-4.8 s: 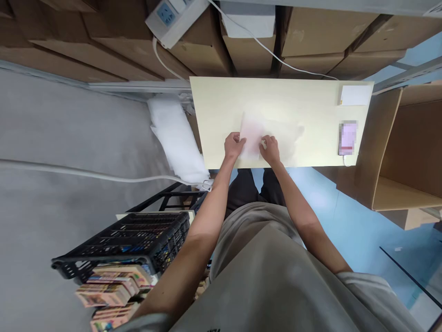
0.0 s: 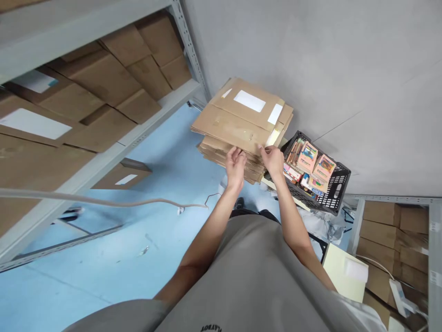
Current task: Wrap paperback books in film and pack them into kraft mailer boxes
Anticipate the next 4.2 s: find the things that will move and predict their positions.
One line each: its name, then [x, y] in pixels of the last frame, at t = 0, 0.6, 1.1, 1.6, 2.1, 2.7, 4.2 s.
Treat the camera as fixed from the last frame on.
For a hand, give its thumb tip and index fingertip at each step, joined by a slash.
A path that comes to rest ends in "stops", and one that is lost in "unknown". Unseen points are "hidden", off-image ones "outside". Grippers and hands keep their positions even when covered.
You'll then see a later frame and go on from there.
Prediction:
kraft mailer box with white labels: [243, 115] [249, 115] [344, 186] [361, 291] outside outside outside
left hand: [243, 152]/[237, 147] [234, 143]/[233, 150] [311, 183]/[307, 181] [347, 261]/[337, 253] [363, 294]/[362, 286] [371, 315]/[370, 310] outside
right hand: [258, 146]/[262, 151] [265, 156]/[271, 160] [310, 223]/[305, 229] outside outside outside outside

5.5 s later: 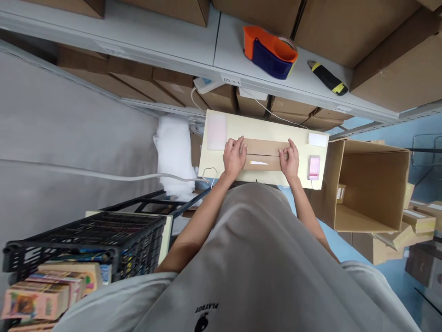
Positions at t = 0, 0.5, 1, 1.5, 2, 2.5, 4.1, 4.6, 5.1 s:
orange and blue tape dispenser: [270, 52] [270, 52] [270, 52] [260, 48] [248, 125] [256, 152] [276, 174] [268, 176] [268, 173]
left hand: [245, 145]/[244, 137] [243, 144]/[244, 138] [244, 123]/[250, 116] [250, 100]/[252, 89] [247, 151]/[245, 147] [217, 169]/[207, 135] [230, 197]/[239, 203] [233, 216]/[241, 203] unknown
right hand: [280, 151]/[280, 154] [281, 150]/[281, 154] [286, 120]/[286, 124] [261, 61]/[266, 61] [249, 149]/[248, 139] [248, 173]/[250, 165] [274, 178]/[280, 174] [268, 179]/[271, 175] [269, 182]/[267, 181]

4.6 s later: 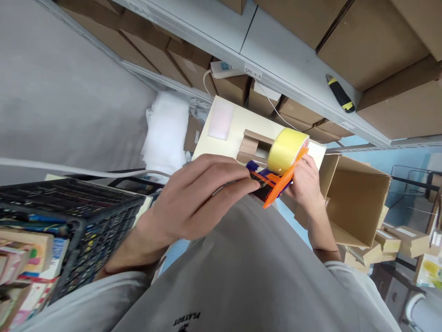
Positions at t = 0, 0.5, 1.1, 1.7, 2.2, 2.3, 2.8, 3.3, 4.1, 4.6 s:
orange and blue tape dispenser: [280, 168] [273, 169] [278, 152] [266, 149] [263, 148] [261, 147] [263, 149] [268, 150] [321, 173] [317, 168]
right hand: [274, 174]/[276, 171] [272, 177]/[270, 176] [278, 160]/[289, 162] [267, 156]/[271, 158] [263, 154]/[266, 157] [261, 154]/[265, 156] [262, 156]/[270, 159] [266, 157]/[277, 159] [324, 178]/[326, 187] [317, 170]/[318, 172]

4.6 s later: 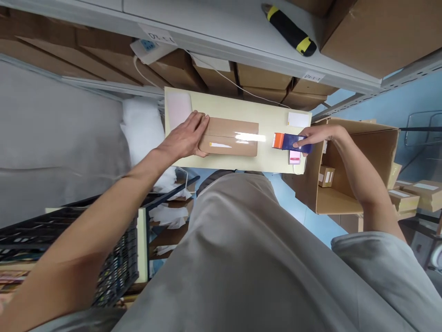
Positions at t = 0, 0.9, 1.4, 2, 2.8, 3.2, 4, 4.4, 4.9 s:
kraft mailer box with white labels: [228, 137] [230, 133] [214, 138] [219, 133] [226, 134] [229, 120] [227, 131] [228, 135] [224, 134]
orange and blue tape dispenser: [291, 142] [275, 111] outside outside stops
left hand: [216, 156]/[211, 117] [216, 154]/[213, 111] [244, 104]/outside [197, 132]/[178, 116] [199, 128]/[204, 122] [204, 150]/[208, 140] unknown
right hand: [289, 145]/[297, 146] [275, 121]/[283, 118] [219, 11]/outside [245, 126]/[264, 116] [258, 135]/[262, 125] [259, 150]/[259, 145] [259, 138]/[256, 137] [259, 147]/[257, 152] [257, 144]/[260, 146]

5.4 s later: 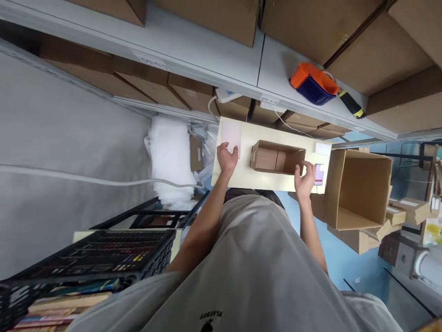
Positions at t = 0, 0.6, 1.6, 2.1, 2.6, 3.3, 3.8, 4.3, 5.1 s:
pink paperback book in white film: [231, 138] [233, 139] [286, 163] [273, 159] [275, 162] [277, 163] hidden hidden hidden
left hand: [236, 146]/[231, 144] [234, 144]/[231, 140] [281, 167]/[287, 163] [268, 159]/[272, 155] [270, 163]/[273, 157] [273, 175]/[267, 155] [269, 160]/[273, 144] [261, 155]/[260, 153] [264, 162]/[264, 159]
right hand: [298, 166]/[299, 163] [290, 171]/[287, 170] [298, 172]/[296, 159] [282, 160]/[279, 157] [284, 163]/[280, 159] [285, 175]/[286, 163] [290, 168]/[300, 152] [294, 160]/[291, 157] [297, 166]/[295, 163]

